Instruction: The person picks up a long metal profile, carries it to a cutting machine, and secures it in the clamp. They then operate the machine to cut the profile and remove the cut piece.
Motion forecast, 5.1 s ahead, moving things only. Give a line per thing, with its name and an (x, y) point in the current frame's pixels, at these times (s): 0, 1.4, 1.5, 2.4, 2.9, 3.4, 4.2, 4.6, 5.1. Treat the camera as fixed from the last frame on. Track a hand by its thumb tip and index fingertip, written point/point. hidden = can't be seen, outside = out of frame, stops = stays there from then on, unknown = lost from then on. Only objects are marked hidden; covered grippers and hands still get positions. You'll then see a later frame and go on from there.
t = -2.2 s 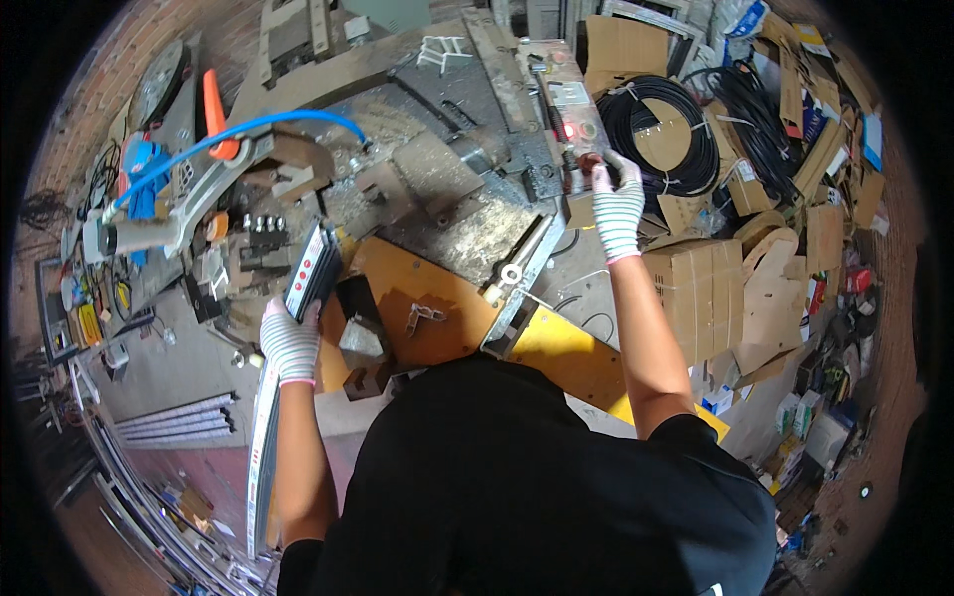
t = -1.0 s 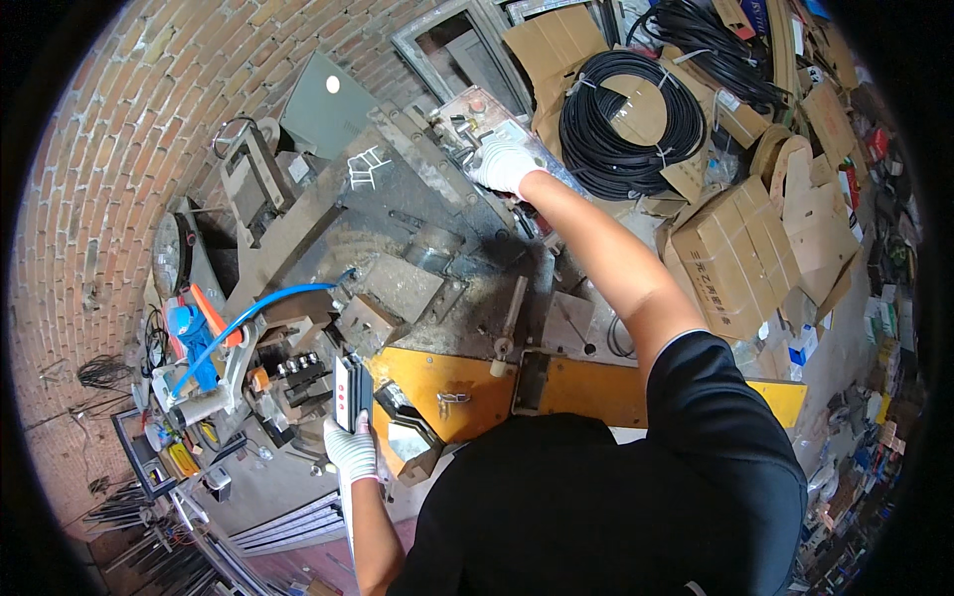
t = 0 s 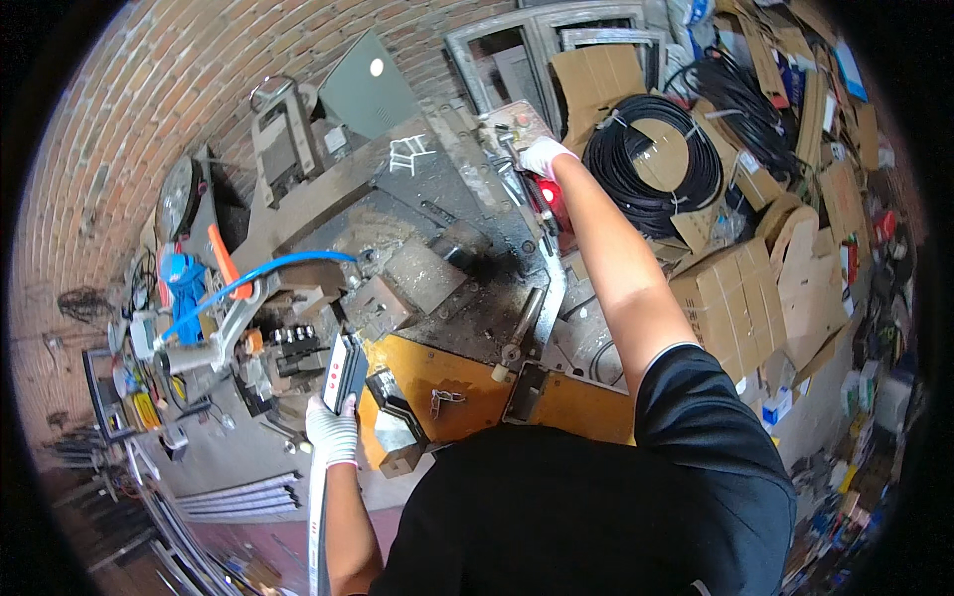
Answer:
long aluminium profile with printed film: (317, 480) (320, 492) (321, 494) (313, 489) (309, 471) (294, 447) (296, 447) (312, 461) (322, 471)
thin dark hex key: (514, 153) (584, 98) (629, 68) (389, 180) hidden hidden hidden (317, 232) hidden
left hand: (351, 400)/(327, 399) (356, 392)/(334, 391) (356, 392)/(334, 390) (360, 312)/(334, 316) (355, 319)/(343, 335) (354, 325)/(350, 338) (352, 328)/(343, 335) (358, 320)/(347, 336) (369, 324)/(357, 327)
right hand: (515, 166)/(521, 159) (632, 77)/(613, 71) (651, 56)/(631, 54) (385, 181)/(391, 185) (318, 225)/(332, 228) (303, 258)/(322, 254) (308, 263)/(328, 258) (329, 241)/(336, 232) (339, 234)/(320, 237)

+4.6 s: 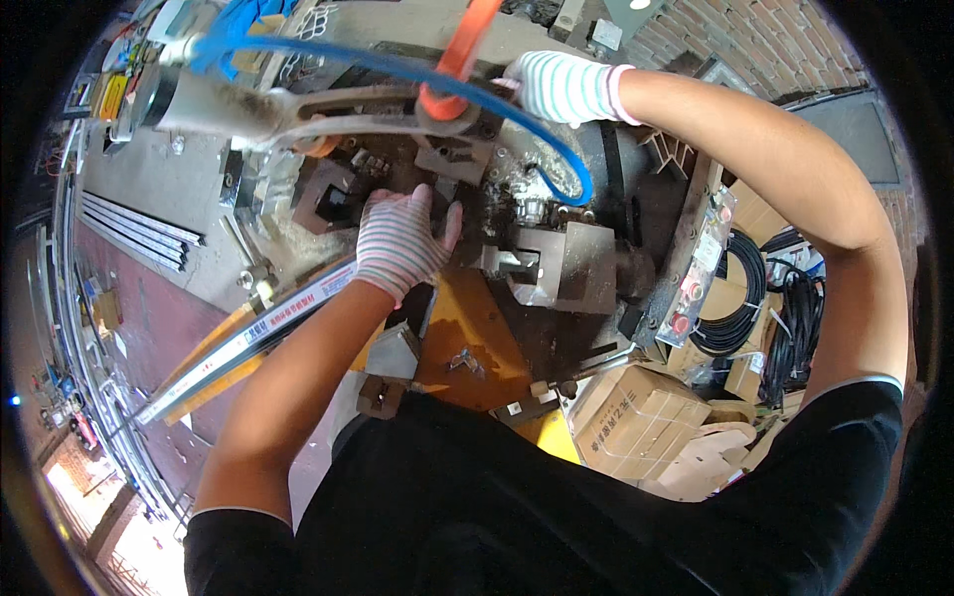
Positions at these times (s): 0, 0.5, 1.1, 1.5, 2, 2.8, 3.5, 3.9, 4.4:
long aluminium profile with printed film: (271, 325) (267, 329) (259, 334) stops
left hand: (452, 211)/(421, 212) (454, 221)/(435, 208) (458, 218)/(431, 203) (464, 207)/(431, 199) (464, 206)/(432, 197) stops
right hand: (507, 106)/(518, 105) (519, 109)/(496, 88) (515, 93)/(499, 86) (514, 101)/(506, 102) (512, 93)/(504, 97) (509, 96)/(508, 102) (522, 87)/(524, 95) (537, 98)/(545, 103) (534, 98)/(534, 99)

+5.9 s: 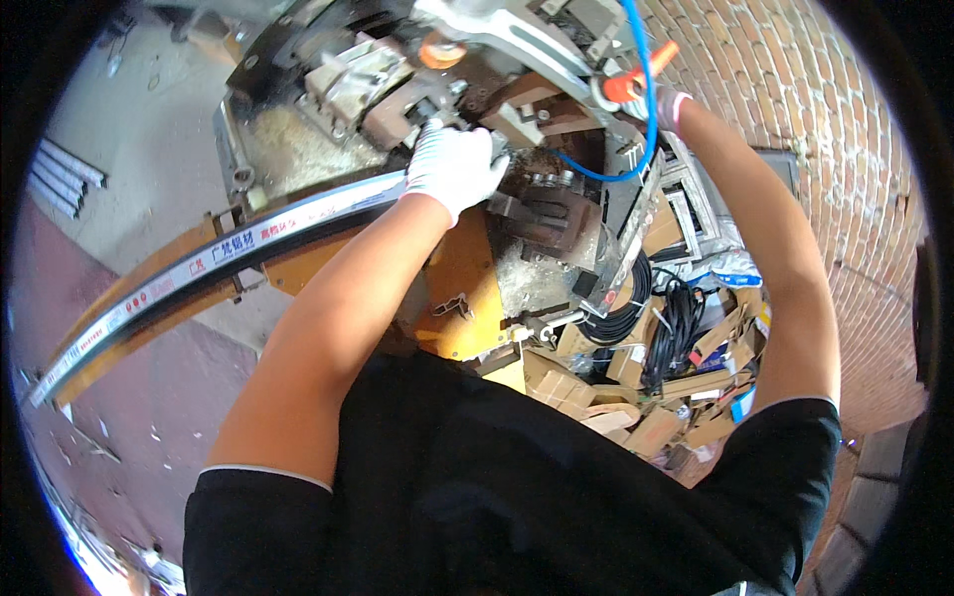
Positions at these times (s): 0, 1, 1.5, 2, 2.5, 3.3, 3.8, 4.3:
long aluminium profile with printed film: (212, 264) (219, 238) (224, 223) (186, 237) (293, 180) (266, 177) (259, 184) (287, 178)
left hand: (505, 159)/(474, 151) (488, 152)/(450, 128) (485, 129)/(479, 114) (333, 218)/(332, 178) (325, 213)/(301, 184) (314, 207)/(288, 183) (313, 210)/(290, 185) (323, 209)/(298, 186)
right hand: (599, 89)/(606, 102) (626, 262)/(614, 256) (618, 263)/(617, 258) (530, 400)/(548, 393) (519, 403)/(533, 399) stops

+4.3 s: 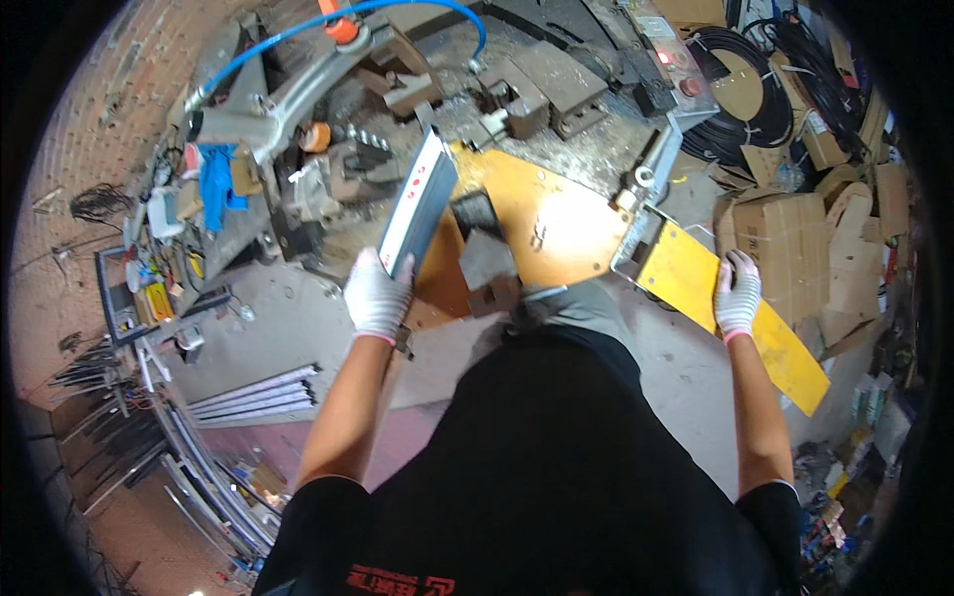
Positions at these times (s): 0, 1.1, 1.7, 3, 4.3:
long aluminium profile with printed film: (394, 261) (353, 373) (347, 420) stops
small L-shaped metal corner connector: (546, 232) (546, 232) (549, 224) (678, 269) (678, 269)
left hand: (409, 259)/(381, 263) (409, 295)/(380, 283) (395, 349)/(365, 331) (432, 432)/(427, 429) (411, 367)/(398, 358)
right hand: (726, 265)/(731, 255) (732, 257)/(745, 240) (593, 245)/(584, 212) (675, 89)/(675, 78) (706, 102)/(709, 83)

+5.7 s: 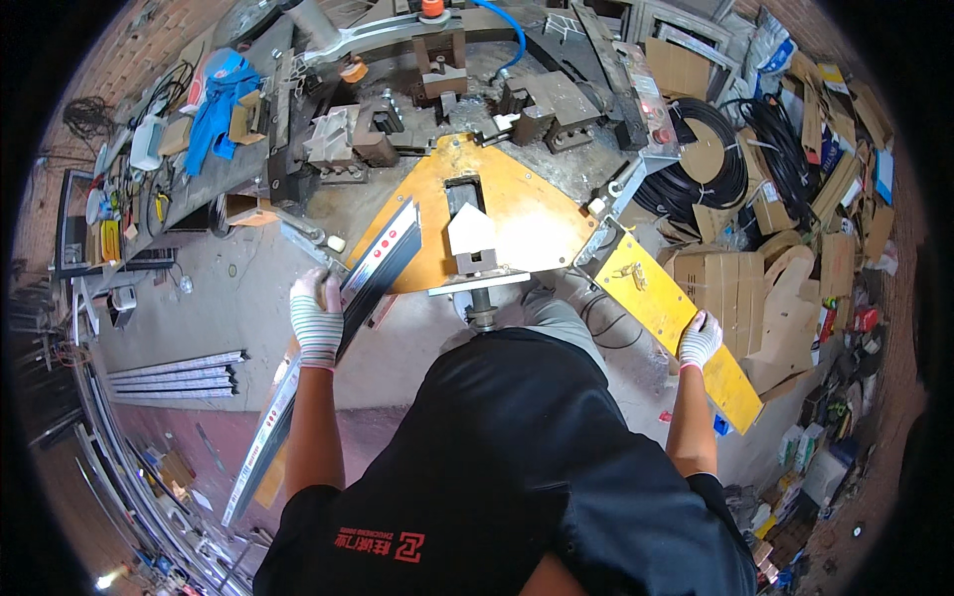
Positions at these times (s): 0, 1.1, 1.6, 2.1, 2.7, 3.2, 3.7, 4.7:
left hand: (333, 281)/(325, 272) (336, 284)/(331, 289) stops
right hand: (701, 314)/(705, 312) (669, 168)/(678, 156) (648, 151)/(646, 133) (657, 163)/(666, 130) (656, 166)/(664, 131) stops

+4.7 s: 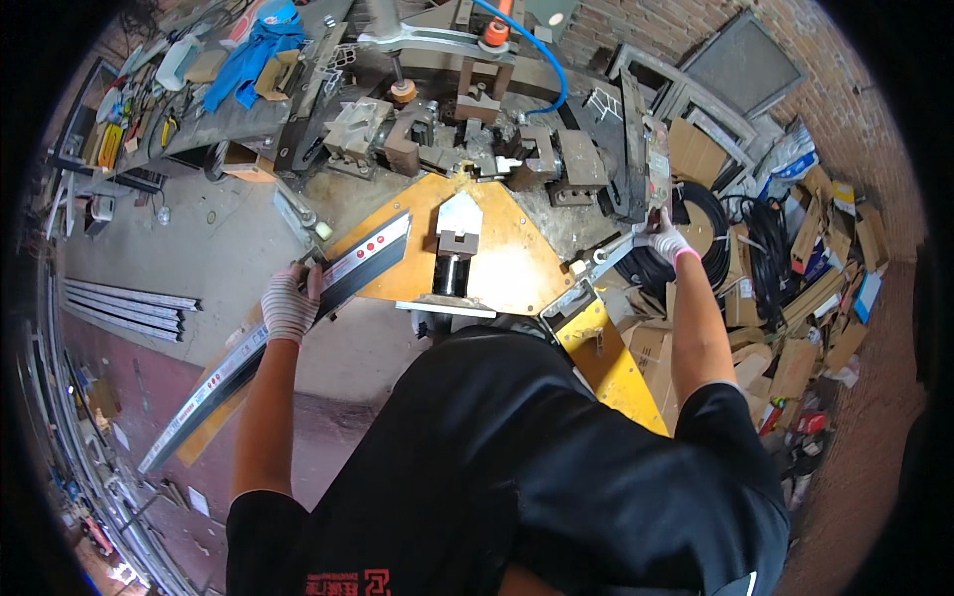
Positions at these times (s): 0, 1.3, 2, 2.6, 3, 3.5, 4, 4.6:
small L-shaped metal corner connector: (592, 338) (572, 314) (468, 190) stops
left hand: (317, 268)/(308, 277) (311, 266)/(304, 268) (447, 204)/(442, 193) (452, 207)/(449, 193) (450, 201)/(444, 191) (450, 192)/(444, 180) (455, 191)/(448, 178) (460, 197)/(453, 181)
right hand: (642, 239)/(658, 205) (572, 319)/(581, 308) (478, 209)/(487, 194) (488, 297)/(488, 285) (449, 346)/(460, 337) (424, 341)/(439, 334) (428, 337)/(428, 335) (439, 342)/(452, 345)

